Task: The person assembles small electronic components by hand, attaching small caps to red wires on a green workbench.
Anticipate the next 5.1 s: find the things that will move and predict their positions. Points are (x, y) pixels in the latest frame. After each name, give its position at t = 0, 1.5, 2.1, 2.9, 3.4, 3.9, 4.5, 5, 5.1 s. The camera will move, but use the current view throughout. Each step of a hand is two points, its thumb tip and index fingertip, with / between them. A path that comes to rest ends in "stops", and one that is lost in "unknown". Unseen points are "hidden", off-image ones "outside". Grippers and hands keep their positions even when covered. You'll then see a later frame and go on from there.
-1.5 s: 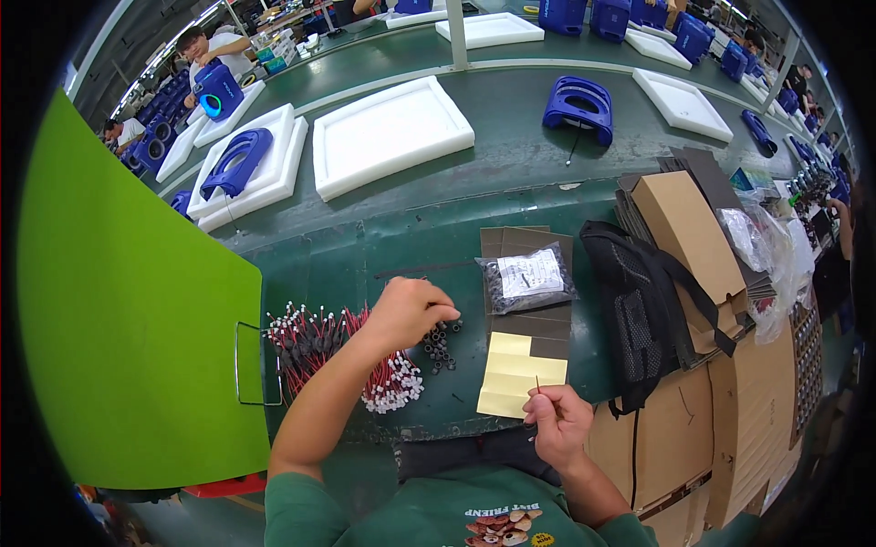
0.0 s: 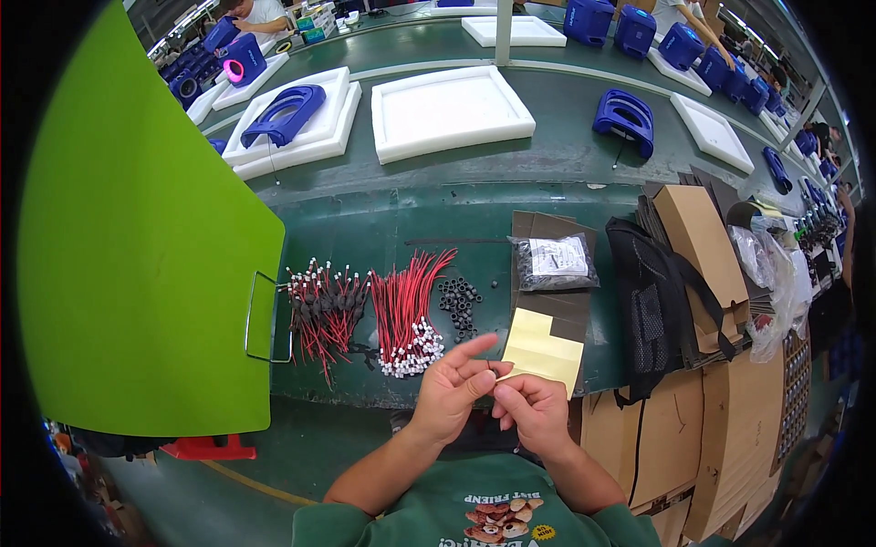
red and black wire with white connector: (498, 375) (494, 402) (490, 395) (495, 386) (498, 384) (489, 386) (491, 402) (503, 426) (503, 420)
small black ring cap: (489, 368) (486, 389) (482, 387) (487, 382) (490, 383) (488, 387) (488, 397) (498, 422) (502, 412)
left hand: (490, 373)/(496, 348) (473, 382)/(481, 387) (465, 379)/(471, 386) (475, 378)/(477, 378) (476, 382)/(481, 380) (471, 386)/(479, 381) (475, 394)/(488, 388) (487, 408)/(499, 403) (492, 412)/(503, 408)
right hand: (501, 387)/(494, 396) (521, 393)/(517, 388) (501, 400)/(508, 399) (492, 401)/(498, 400) (494, 399)/(501, 399) (498, 402)/(500, 390) (491, 414)/(498, 385) (495, 403)/(495, 392) (506, 386)/(505, 387)

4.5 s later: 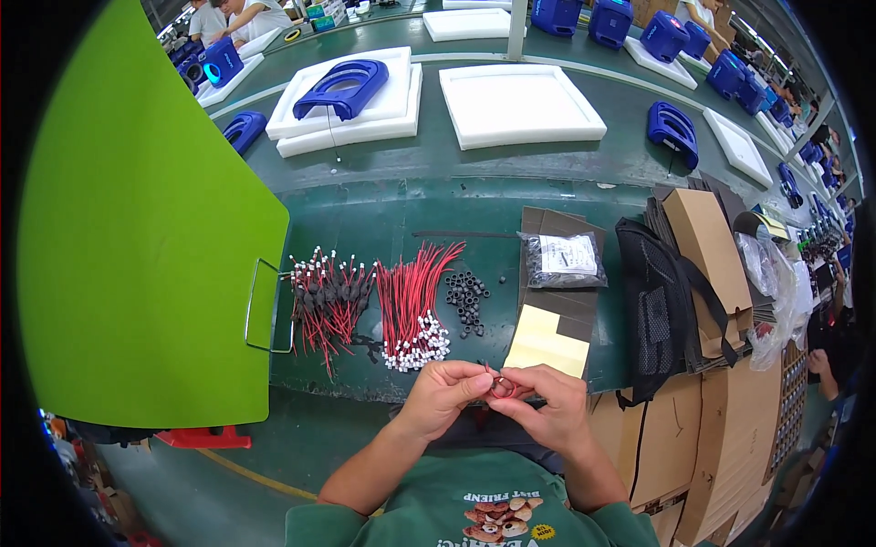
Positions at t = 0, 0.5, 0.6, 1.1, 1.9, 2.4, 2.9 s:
red and black wire with white connector: (498, 387) (507, 411) (508, 406) (515, 406) (523, 361) (527, 343) (538, 337)
small black ring cap: (495, 382) (503, 407) (507, 397) (510, 414) (519, 366) (525, 342) (534, 342)
left hand: (483, 378)/(496, 373) (494, 393)/(505, 389) (498, 397)/(508, 394) (503, 418)/(507, 422) (512, 375)/(525, 374) (526, 350)/(528, 349) (536, 347)/(538, 348)
right hand: (497, 399)/(506, 370) (502, 388)/(502, 377) (513, 373)/(512, 374) (534, 353)/(531, 365) (515, 412)/(521, 398) (581, 336)/(567, 328) (590, 332)/(586, 327)

